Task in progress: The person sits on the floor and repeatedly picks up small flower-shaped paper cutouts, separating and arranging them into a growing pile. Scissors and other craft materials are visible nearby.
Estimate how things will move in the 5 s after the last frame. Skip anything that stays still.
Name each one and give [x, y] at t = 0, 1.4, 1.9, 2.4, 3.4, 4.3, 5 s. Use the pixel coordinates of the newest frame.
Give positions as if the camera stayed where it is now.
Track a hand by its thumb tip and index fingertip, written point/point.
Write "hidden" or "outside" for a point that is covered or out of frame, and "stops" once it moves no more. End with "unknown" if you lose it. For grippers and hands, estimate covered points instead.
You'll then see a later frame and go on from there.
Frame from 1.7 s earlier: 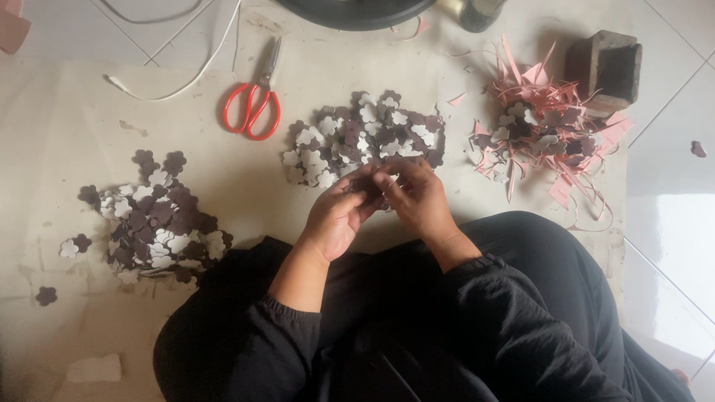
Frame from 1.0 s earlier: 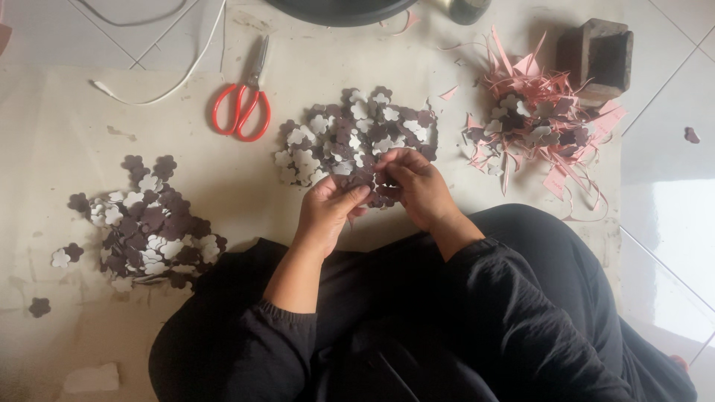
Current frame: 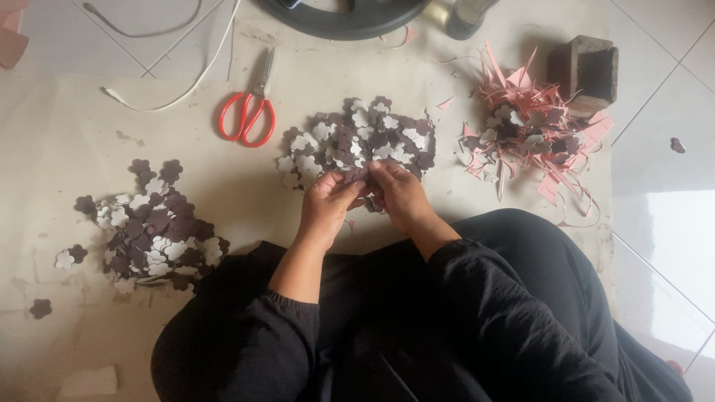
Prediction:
bunch of brown and white flower cutouts: [364, 183] [366, 185] [366, 179] [360, 185] [106, 217] hidden hidden
left hand: [359, 181]/[357, 177] [371, 198]/[364, 171] [356, 171]/[357, 171] [338, 165]/[361, 159] [99, 201]/[108, 198] [280, 206]/[284, 201] [343, 200]/[347, 178]
right hand: [373, 163]/[367, 174] [369, 188]/[369, 184] [370, 174]/[366, 177] [362, 182]/[360, 183] [377, 159]/[392, 120] [379, 222]/[378, 214] [376, 174]/[364, 158]

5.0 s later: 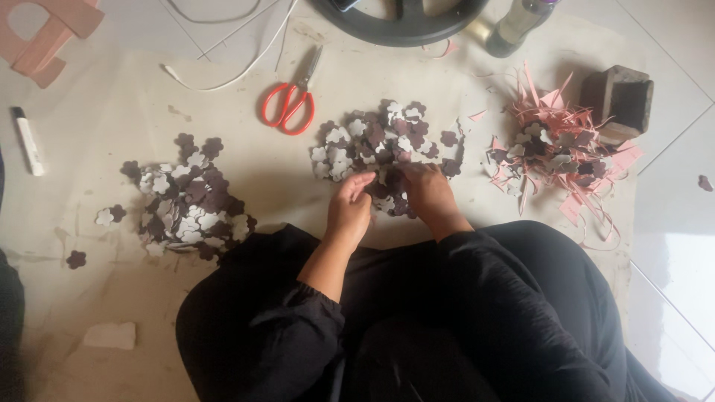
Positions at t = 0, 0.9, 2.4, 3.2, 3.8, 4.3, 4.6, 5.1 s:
bunch of brown and white flower cutouts: [393, 184] [404, 184] [379, 183] [393, 174] [390, 179] [387, 175] [388, 178] [395, 171]
left hand: [367, 197]/[374, 176] [399, 180]/[397, 161] [353, 156]/[384, 157] [374, 177]/[385, 159] [384, 171]/[389, 166] [381, 177]/[387, 153] [388, 183]/[390, 163] [382, 178]/[387, 155]
right hand: [402, 176]/[393, 158] [427, 196]/[425, 190] [374, 194]/[378, 183] [420, 167]/[412, 165] [398, 174]/[401, 169] [393, 179]/[393, 168] [391, 184]/[396, 178] [423, 162]/[422, 161]

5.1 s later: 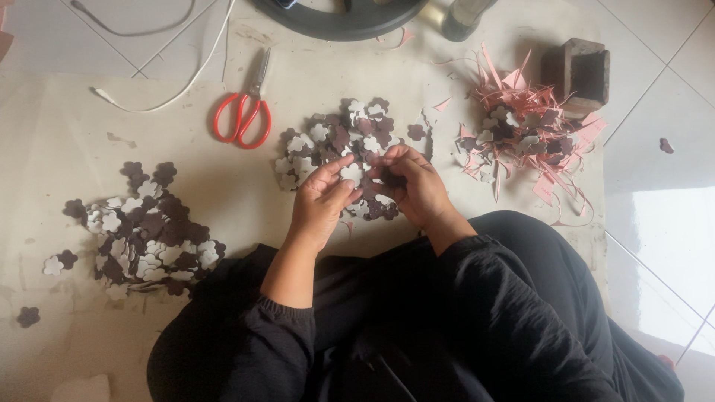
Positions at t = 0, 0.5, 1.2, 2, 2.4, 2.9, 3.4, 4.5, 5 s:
bunch of brown and white flower cutouts: [364, 173] [360, 178] [357, 179] [354, 176] [356, 173] [354, 175] [346, 171] [351, 174] [365, 183]
left hand: [352, 182]/[354, 157] [346, 179]/[355, 162] [342, 173]/[348, 167] [337, 171]/[341, 164] [341, 173]/[343, 156] [338, 173]/[341, 151] [338, 173]/[333, 147] [338, 182]/[342, 179] [346, 176]/[367, 165]
right hand: [392, 160]/[390, 159] [369, 174]/[370, 165] [364, 181]/[368, 174] [357, 182]/[360, 167] [369, 173]/[368, 160] [354, 186]/[362, 169] [368, 187]/[358, 176] [373, 172]/[363, 174] [358, 189]/[365, 175]

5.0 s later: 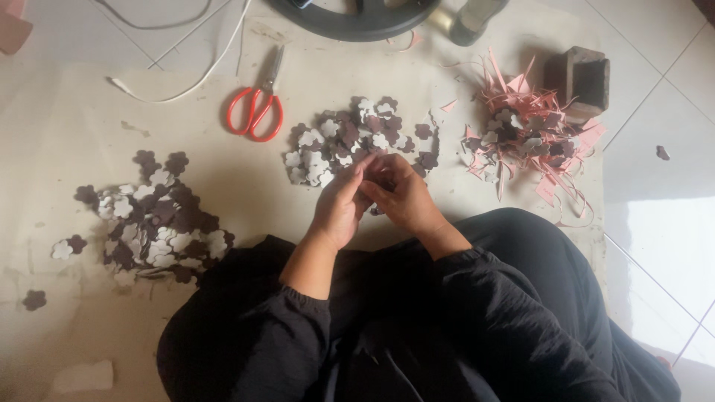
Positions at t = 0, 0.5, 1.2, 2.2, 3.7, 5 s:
bunch of brown and white flower cutouts: [373, 179] [358, 189] [143, 200] hidden hidden hidden
bunch of brown and white flower cutouts: hidden hidden [414, 185] [385, 176] [369, 167] [368, 171]
left hand: [356, 171]/[375, 161] [344, 160]/[365, 156] [137, 159]/[155, 162] [372, 199]/[370, 169] [359, 171]/[363, 167] [359, 170]/[362, 166]
right hand: [367, 184]/[373, 171] [353, 190]/[352, 182] [403, 187]/[406, 177] [399, 167]/[394, 154] [387, 171]/[380, 157] [378, 171]/[376, 170]

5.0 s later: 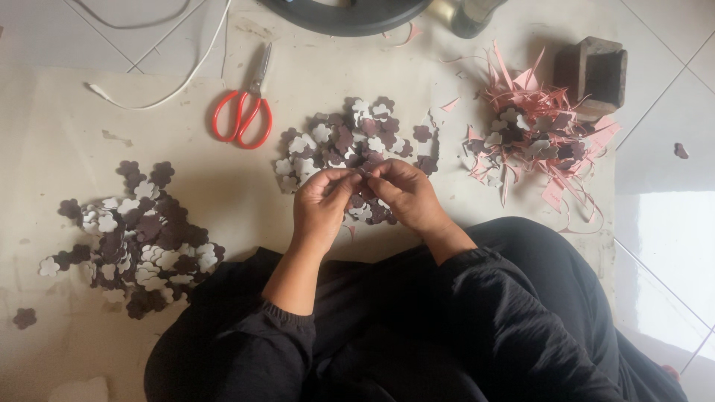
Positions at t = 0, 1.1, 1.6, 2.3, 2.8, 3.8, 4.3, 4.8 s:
bunch of brown and white flower cutouts: [363, 178] [363, 173] [361, 175] [357, 180] [349, 179] [326, 200] [120, 228] hidden
left hand: [353, 177]/[357, 173] [351, 183]/[355, 163] [350, 179]/[351, 169] [341, 176]/[348, 169] [336, 176]/[342, 166] [314, 174]/[323, 178] [122, 206]/[125, 206] [278, 197]/[271, 166]
right hand: [373, 178]/[371, 177] [380, 166]/[377, 163] [364, 182]/[367, 166] [364, 190]/[370, 184] [363, 186]/[376, 185] [374, 173]/[371, 165] [373, 193]/[366, 169] [396, 164]/[391, 166]

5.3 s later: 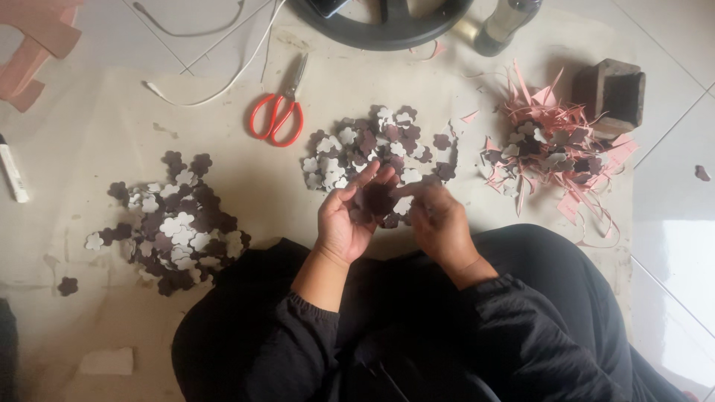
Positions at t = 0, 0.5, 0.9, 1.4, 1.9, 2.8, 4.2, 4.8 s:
left hand: [352, 186]/[377, 164] [377, 190]/[387, 175] [382, 191]/[389, 184] [381, 192]/[389, 185] [382, 196]/[380, 169] [354, 180]/[374, 163] [380, 186]/[384, 194] [374, 181]/[382, 189]
right hand: [411, 205]/[396, 190] [387, 195]/[390, 186] [397, 179]/[407, 162] [394, 179]/[399, 173] [393, 185]/[401, 172] [410, 178]/[409, 174] [396, 175]/[390, 180] [390, 194]/[384, 180]

